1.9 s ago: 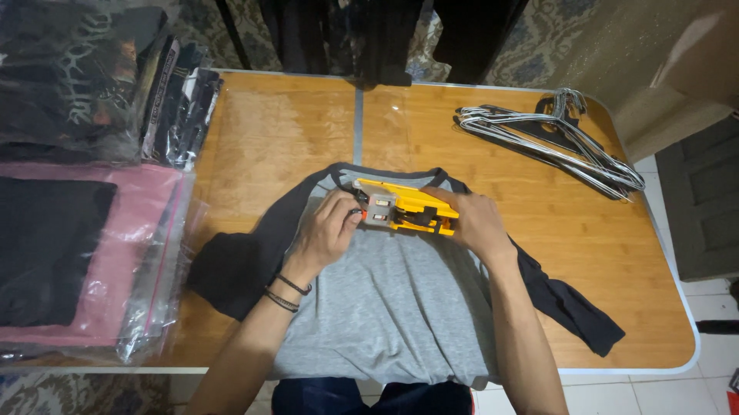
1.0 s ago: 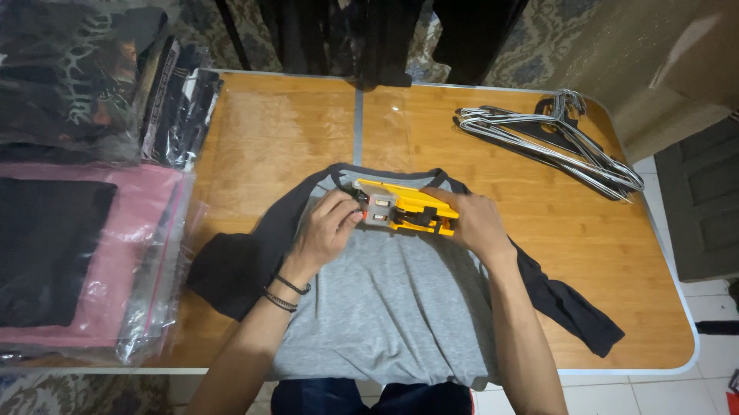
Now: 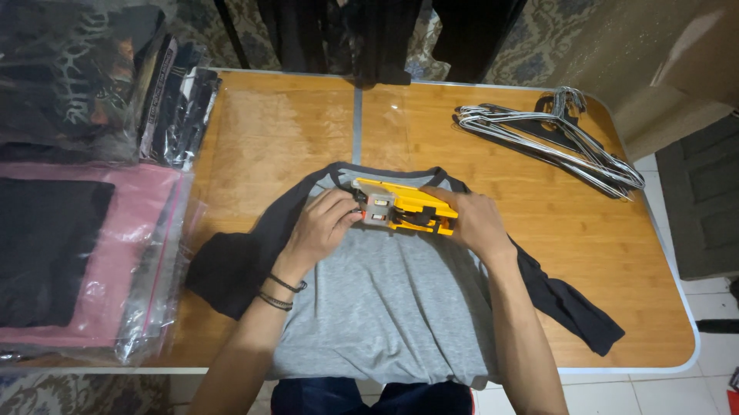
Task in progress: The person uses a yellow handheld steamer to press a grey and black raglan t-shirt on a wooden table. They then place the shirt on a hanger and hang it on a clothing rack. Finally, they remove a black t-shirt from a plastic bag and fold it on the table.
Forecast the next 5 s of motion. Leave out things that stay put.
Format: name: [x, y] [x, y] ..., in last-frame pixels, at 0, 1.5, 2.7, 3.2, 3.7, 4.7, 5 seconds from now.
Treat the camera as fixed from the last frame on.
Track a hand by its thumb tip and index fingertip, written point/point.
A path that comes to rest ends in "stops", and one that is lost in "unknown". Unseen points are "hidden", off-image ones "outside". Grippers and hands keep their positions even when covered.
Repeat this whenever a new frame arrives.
right hand: [431, 221]/[422, 188] [429, 222]/[423, 191] [426, 223]/[423, 192] [433, 222]/[439, 206] stops

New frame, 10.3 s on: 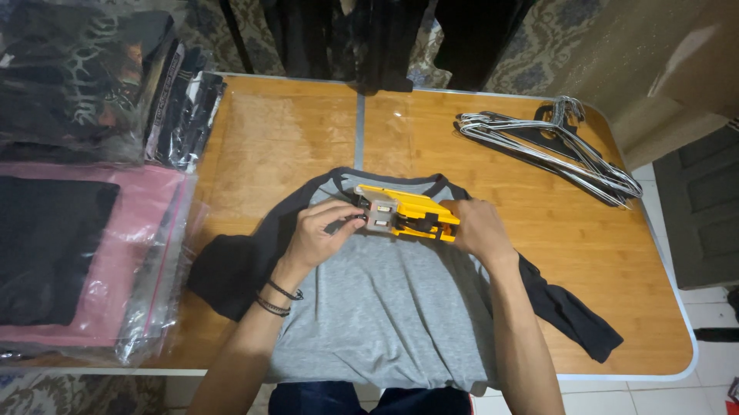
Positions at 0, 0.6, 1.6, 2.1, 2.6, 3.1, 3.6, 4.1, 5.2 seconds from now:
left hand: [362, 222]/[358, 211] [361, 223]/[360, 213] [361, 219]/[352, 205] [362, 222]/[357, 199] [358, 210]/[362, 197] [361, 204]/[361, 199] [362, 204]/[360, 199] [363, 207]/[363, 197] [362, 214]/[363, 195]

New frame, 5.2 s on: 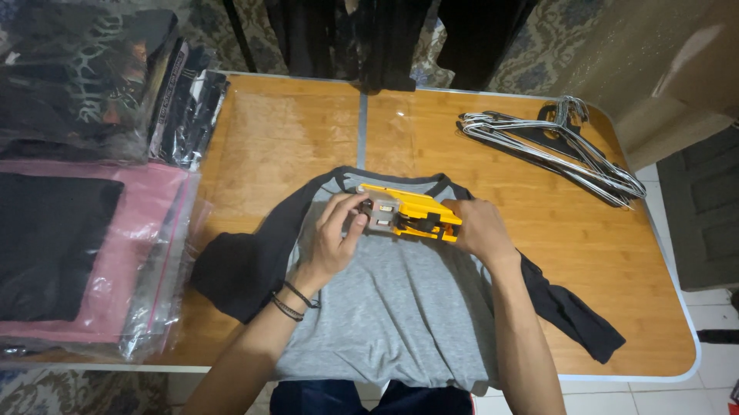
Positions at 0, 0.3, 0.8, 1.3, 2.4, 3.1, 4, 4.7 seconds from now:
yellow handheld labeling gun: [411, 214] [412, 213] [410, 220] [458, 197] [409, 214] stops
left hand: [363, 215]/[364, 196] [356, 212]/[355, 184] [346, 207]/[360, 183] [369, 217]/[369, 202] [369, 232]/[363, 200] stops
right hand: [441, 229]/[444, 215] [440, 229]/[444, 213] [446, 236]/[439, 210] [458, 252]/[461, 245] [406, 254]/[397, 255] [399, 257]/[397, 264] stops

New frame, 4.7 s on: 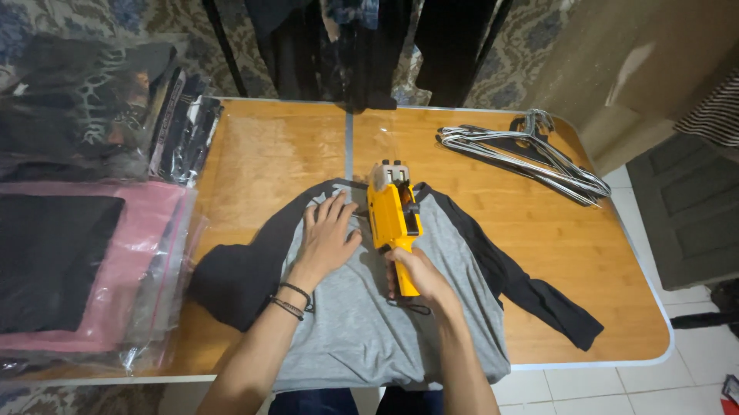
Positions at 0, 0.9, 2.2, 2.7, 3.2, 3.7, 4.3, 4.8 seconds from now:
yellow handheld labeling gun: [394, 216] [500, 212] [609, 240] [619, 239] stops
left hand: [358, 232]/[353, 205] [399, 227]/[399, 210] [601, 273]/[586, 231] [605, 275]/[597, 236] [604, 276]/[598, 237] [604, 277]/[596, 240] [557, 217]/[561, 190] [478, 150]/[483, 122]
right hand: [391, 255]/[389, 267] [497, 262]/[508, 254] [601, 281]/[630, 285] [608, 282]/[638, 278] [603, 282]/[644, 270] [601, 282]/[627, 261] [587, 246]/[617, 206] [560, 176]/[580, 140]

